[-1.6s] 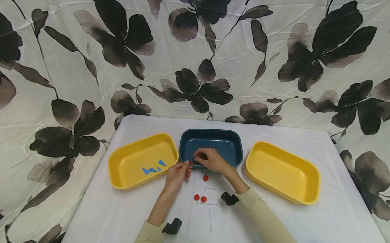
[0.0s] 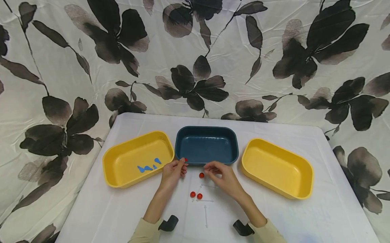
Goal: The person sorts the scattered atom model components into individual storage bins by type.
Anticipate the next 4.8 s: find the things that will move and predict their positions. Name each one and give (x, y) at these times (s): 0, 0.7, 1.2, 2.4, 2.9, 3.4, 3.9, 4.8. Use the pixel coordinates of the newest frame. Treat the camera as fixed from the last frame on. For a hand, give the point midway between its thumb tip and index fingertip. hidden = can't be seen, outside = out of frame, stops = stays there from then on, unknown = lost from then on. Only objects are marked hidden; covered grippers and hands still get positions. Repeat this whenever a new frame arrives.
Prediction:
red atom ball: (201, 175) (201, 175) (201, 176) (202, 166) (202, 158) (198, 155) (195, 155) (190, 158)
right hand: (200, 170) (197, 175) (194, 176) (195, 169) (194, 158) (191, 155) (189, 155) (186, 159)

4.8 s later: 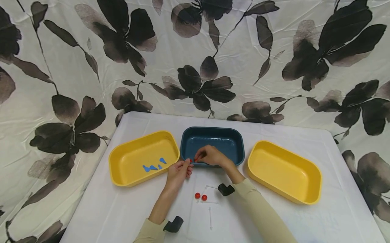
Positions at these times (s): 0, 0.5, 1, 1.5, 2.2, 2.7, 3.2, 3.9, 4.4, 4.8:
red atom ball: (196, 159) (188, 159) stops
red atom ball: (204, 198) (204, 198) (204, 198) (204, 198) (204, 198) (204, 198) (204, 198) (204, 195) (207, 182) (208, 172)
right hand: (191, 160) (193, 157) (197, 157) (201, 158) (205, 169) (205, 181) (200, 191) (199, 194) (201, 182) (202, 171)

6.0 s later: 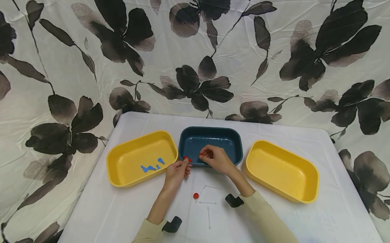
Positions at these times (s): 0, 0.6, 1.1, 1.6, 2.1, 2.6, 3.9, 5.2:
right hand: (195, 155) (192, 156) (190, 159) (193, 157) (196, 157) (199, 158) (196, 182) (190, 191)

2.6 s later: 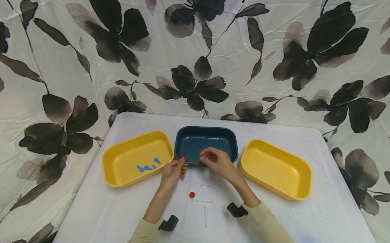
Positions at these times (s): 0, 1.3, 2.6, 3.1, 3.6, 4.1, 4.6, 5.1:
red atom ball: (192, 195) (192, 195) (192, 190) (195, 177) (198, 162) (201, 156) (199, 156) (196, 159)
right hand: (195, 157) (192, 181) (186, 190) (189, 178) (191, 163) (193, 157) (193, 157) (190, 159)

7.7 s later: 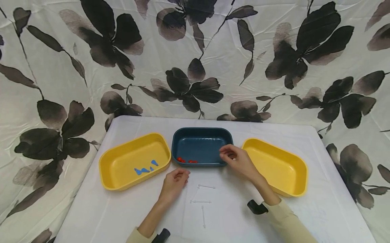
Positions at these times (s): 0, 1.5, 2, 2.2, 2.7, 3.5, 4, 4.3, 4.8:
thin white bond stick: (195, 194) hidden hidden hidden (194, 191) (199, 186) (204, 181) (208, 175) (215, 167)
left hand: (183, 172) (194, 188) (193, 188) (193, 188) (192, 187) (195, 178) (201, 171) (204, 167) (211, 161)
right hand: (214, 153) (254, 153) (268, 154) (273, 155) (289, 157) (297, 161) stops

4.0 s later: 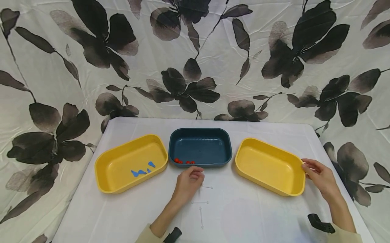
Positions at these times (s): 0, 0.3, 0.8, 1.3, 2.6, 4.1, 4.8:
thin white bond stick: (201, 182) (206, 175) (213, 168) (223, 163) (249, 157) hidden hidden
left hand: (198, 172) (201, 168) (209, 161) (219, 155) (244, 152) (249, 164) (251, 160)

